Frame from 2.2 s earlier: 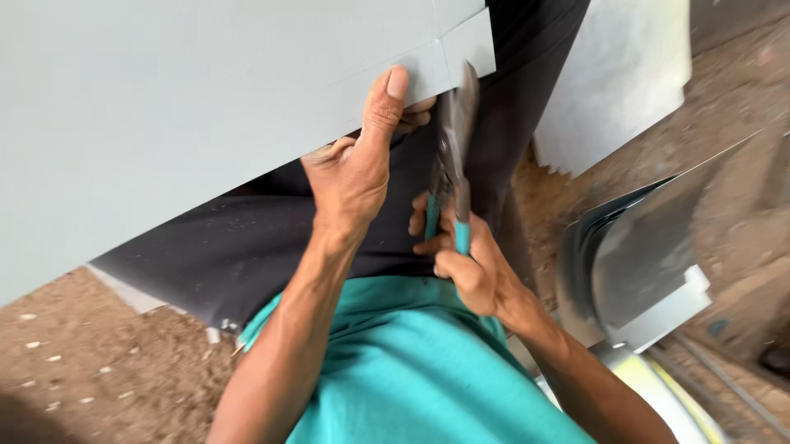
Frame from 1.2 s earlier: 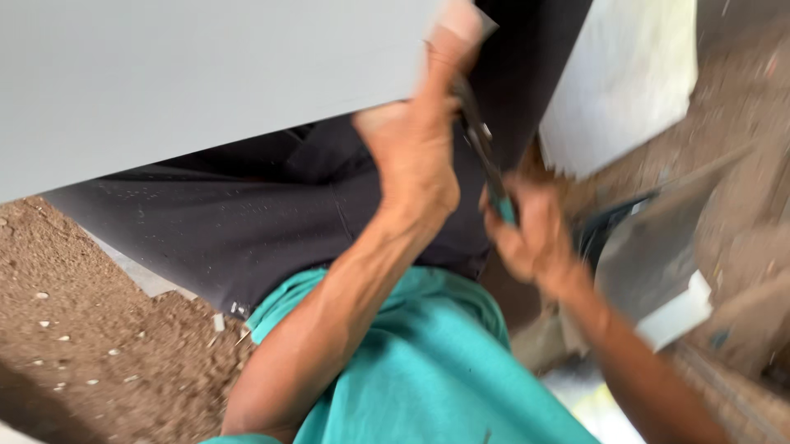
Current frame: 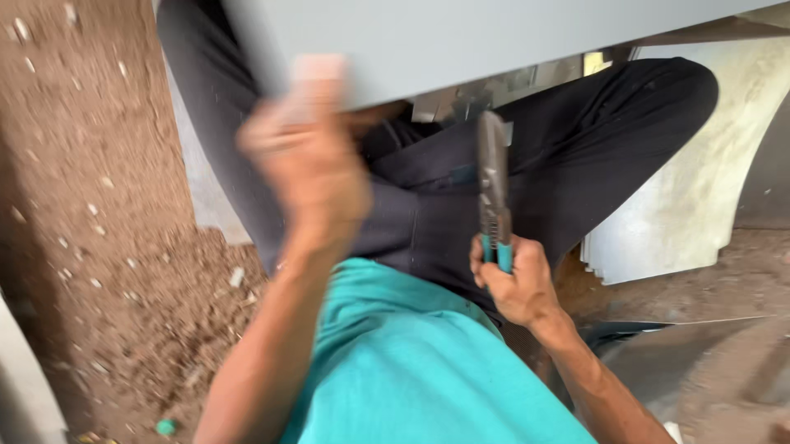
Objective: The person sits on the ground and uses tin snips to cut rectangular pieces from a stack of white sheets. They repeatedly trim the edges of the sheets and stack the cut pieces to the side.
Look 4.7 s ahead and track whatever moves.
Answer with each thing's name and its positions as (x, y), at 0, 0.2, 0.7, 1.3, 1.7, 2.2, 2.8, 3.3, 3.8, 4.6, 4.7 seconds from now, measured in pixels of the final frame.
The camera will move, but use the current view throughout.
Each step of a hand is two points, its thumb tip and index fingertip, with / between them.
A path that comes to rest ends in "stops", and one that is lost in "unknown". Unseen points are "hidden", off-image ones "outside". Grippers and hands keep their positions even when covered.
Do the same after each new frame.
tin snips with teal handles: (494, 191) (459, 201) (428, 173) (453, 210) (526, 245) (517, 228) (550, 248) (488, 226) (439, 198) (495, 235) (543, 240)
white metal sheet: (457, 37) (529, 38) (506, 50) (422, 73) (344, 104) (336, 100) (343, 76) (470, 89) (539, 97) (443, 95) (381, 91)
left hand: (320, 33)/(352, 39) (362, 108)/(374, 97) (354, 116)/(359, 104) (369, 69)/(362, 83) (522, 178)/(517, 170) (507, 183)/(498, 170) (579, 172)/(550, 141) (320, 127)/(325, 121) (384, 142)/(388, 129) (423, 102)/(415, 150) (503, 144)/(503, 143)
right hand: (486, 264)/(475, 257) (471, 291)/(442, 253) (442, 266)/(412, 224) (484, 280)/(459, 257) (489, 321)/(479, 266) (486, 305)/(479, 264) (520, 299)/(515, 287) (482, 299)/(469, 283) (439, 296)/(416, 240) (499, 297)/(475, 259) (503, 306)/(489, 256)

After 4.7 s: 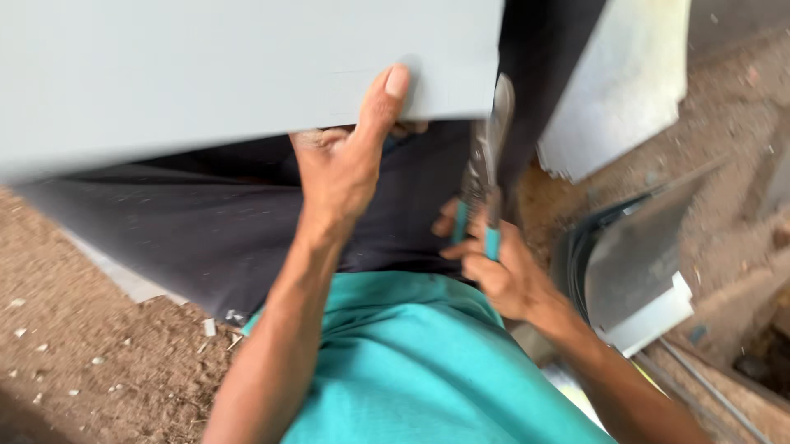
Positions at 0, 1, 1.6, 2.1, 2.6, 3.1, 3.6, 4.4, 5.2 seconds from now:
tin snips with teal handles: (486, 173) (466, 150) (453, 193) (488, 134) (489, 152) (405, 140) (318, 154) (334, 153) (475, 159)
white metal sheet: (247, 68) (204, 65) (261, 17) (752, 125) (623, 85) stops
white metal sheet: hidden hidden hidden outside outside outside outside (294, 12) (254, 81)
left hand: (390, 87)/(394, 84) (394, 69)/(369, 67) (389, 140)/(356, 116) (685, 139)/(664, 117) outside outside (170, 142)/(173, 131) outside/(101, 46) (452, 106)/(446, 101)
right hand: (468, 260)/(438, 210) (487, 208)/(492, 192) (448, 238)/(440, 233) (454, 223)/(452, 237) (463, 219)/(446, 208) (426, 221)/(410, 216) (380, 252)/(328, 210) (414, 232)/(390, 224) (469, 255)/(444, 208)

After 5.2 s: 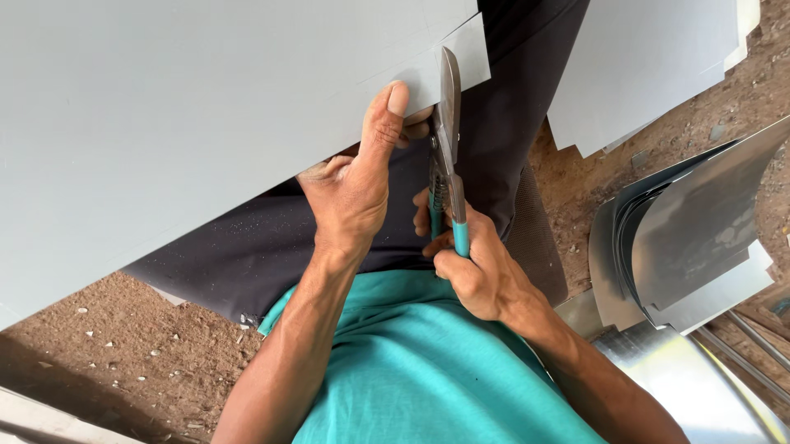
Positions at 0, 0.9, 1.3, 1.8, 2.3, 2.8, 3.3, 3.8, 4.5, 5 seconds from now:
tin snips with teal handles: (448, 152) (474, 167) (367, 182) (358, 166) (417, 178) (442, 146) (441, 132) (454, 150) (304, 180) (299, 164)
white metal sheet: (197, 105) (144, 114) (343, 1) outside (279, 45) (179, 94) (175, 100) (136, 89) outside outside
left hand: (398, 104)/(397, 97) outside (213, 179)/(220, 152) (217, 182)/(224, 163) (194, 87)/(237, 127) (384, 84)/(387, 65) (366, 77)/(367, 63) (119, 141)/(105, 120) (159, 194)/(157, 175) (117, 190)/(122, 171)
right hand: (446, 259)/(421, 208) (472, 248)/(458, 243) (413, 282)/(372, 232) (401, 257)/(384, 241) (450, 246)/(417, 209) (422, 255)/(403, 191) (429, 220)/(426, 207) (466, 222)/(459, 217) (363, 280)/(313, 230) (349, 255)/(340, 245)

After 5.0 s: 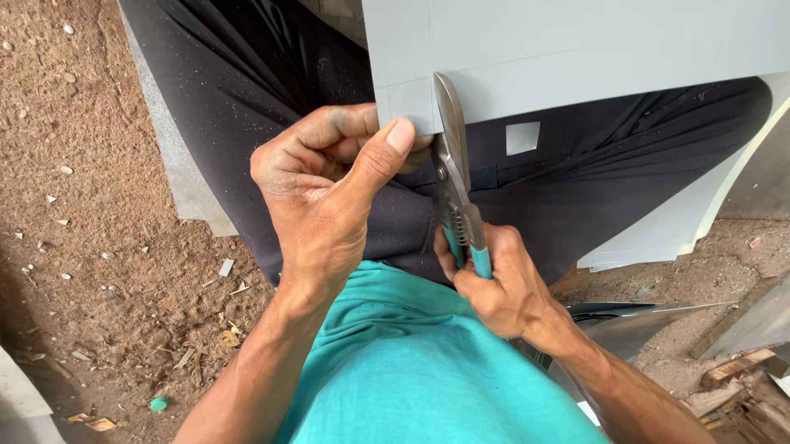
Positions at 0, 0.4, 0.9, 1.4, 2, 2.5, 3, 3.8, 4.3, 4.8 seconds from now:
tin snips with teal handles: (456, 176) (455, 188) (544, 249) (541, 236) (552, 263) (485, 225) (483, 211) (562, 246) (560, 236) (561, 246)
white metal sheet: (562, 49) (524, 55) (349, 74) (347, 75) (380, 59) (608, 87) (607, 102) (385, 59) (374, 59) (382, 21)
left hand: (395, 132)/(395, 116) (377, 41)/(388, 74) (552, 198)/(545, 184) (558, 196)/(550, 182) (306, 122)/(276, 81) (443, 168)/(438, 148) (448, 179)/(442, 166) (598, 184)/(597, 173) (582, 190)/(582, 171) (633, 188)/(613, 162)
right hand: (462, 275)/(447, 260) (485, 280)/(463, 260) (503, 330)/(494, 272) (507, 303)/(498, 289) (517, 314)/(512, 303) (485, 329)/(452, 268) (479, 303)/(466, 284) (507, 320)/(507, 263) (508, 308)/(504, 272) (539, 302)/(537, 291)

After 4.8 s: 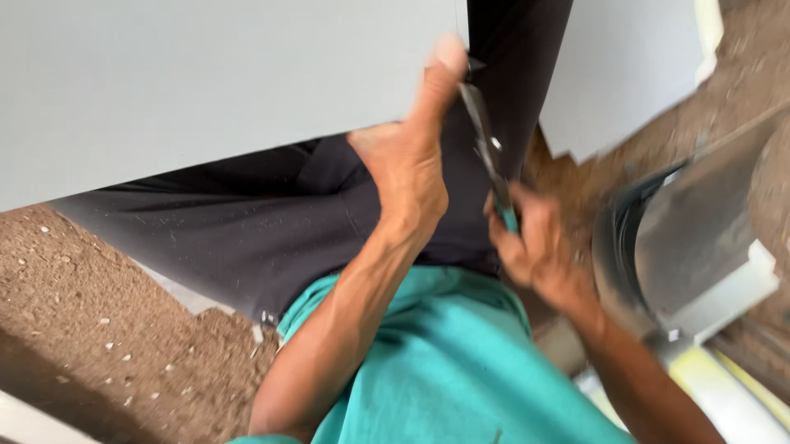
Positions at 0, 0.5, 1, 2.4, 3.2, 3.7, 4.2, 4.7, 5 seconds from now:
tin snips with teal handles: (490, 154) (454, 215) (408, 139) (429, 127) (416, 133) (347, 159) (333, 143) (339, 133) (473, 142)
white metal sheet: (216, 76) (296, 38) (764, 38) (608, 36) stops
shiny grey metal sheet: hidden hidden outside hidden outside outside outside (203, 9) (197, 76)
left hand: (440, 70)/(413, 59) (461, 176)/(448, 160) (720, 103)/(699, 114) (674, 363)/(666, 331) outside (168, 147)/(175, 130) (181, 157)/(187, 145) (24, 69)/(105, 119) (336, 91)/(346, 105)
right hand: (500, 218)/(496, 208) (448, 226)/(447, 206) (437, 217)/(440, 213) (444, 202)/(436, 195) (439, 198)/(430, 193) (413, 230)/(365, 204) (392, 210)/(351, 186) (406, 188)/(398, 187) (471, 229)/(438, 187)

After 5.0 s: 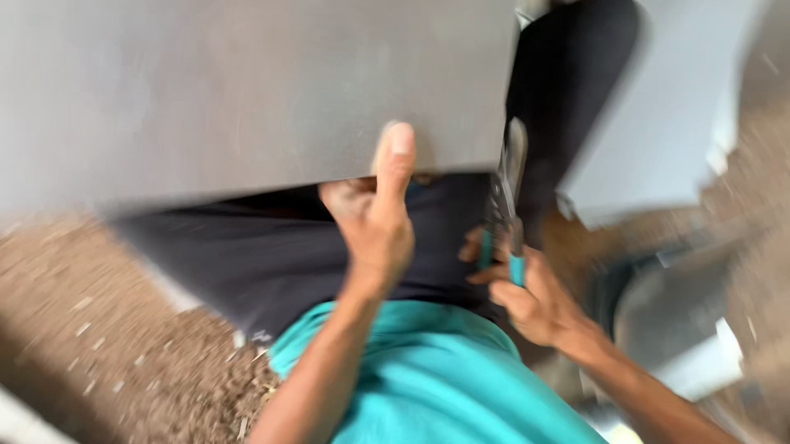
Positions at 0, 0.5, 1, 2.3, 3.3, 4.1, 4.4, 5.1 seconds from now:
tin snips with teal handles: (507, 203) (499, 205) (494, 201) (389, 238) (487, 234) (493, 193) (498, 191) (459, 214)
shiny grey metal sheet: (253, 92) (297, 125) (296, 120) (406, 80) (332, 100) (275, 147) (266, 130) (85, 293)
left hand: (393, 138)/(397, 150) (475, 159)/(467, 148) (493, 113)/(468, 103) (283, 215)/(285, 204) (376, 144)/(378, 177) (462, 158)/(459, 141) (440, 145)/(433, 133) outside
right hand: (491, 290)/(462, 238) (489, 294)/(469, 240) (507, 259)/(505, 248) (420, 338)/(387, 283) (484, 307)/(454, 260) (473, 283)/(461, 261) (502, 254)/(508, 244) (458, 283)/(445, 273)

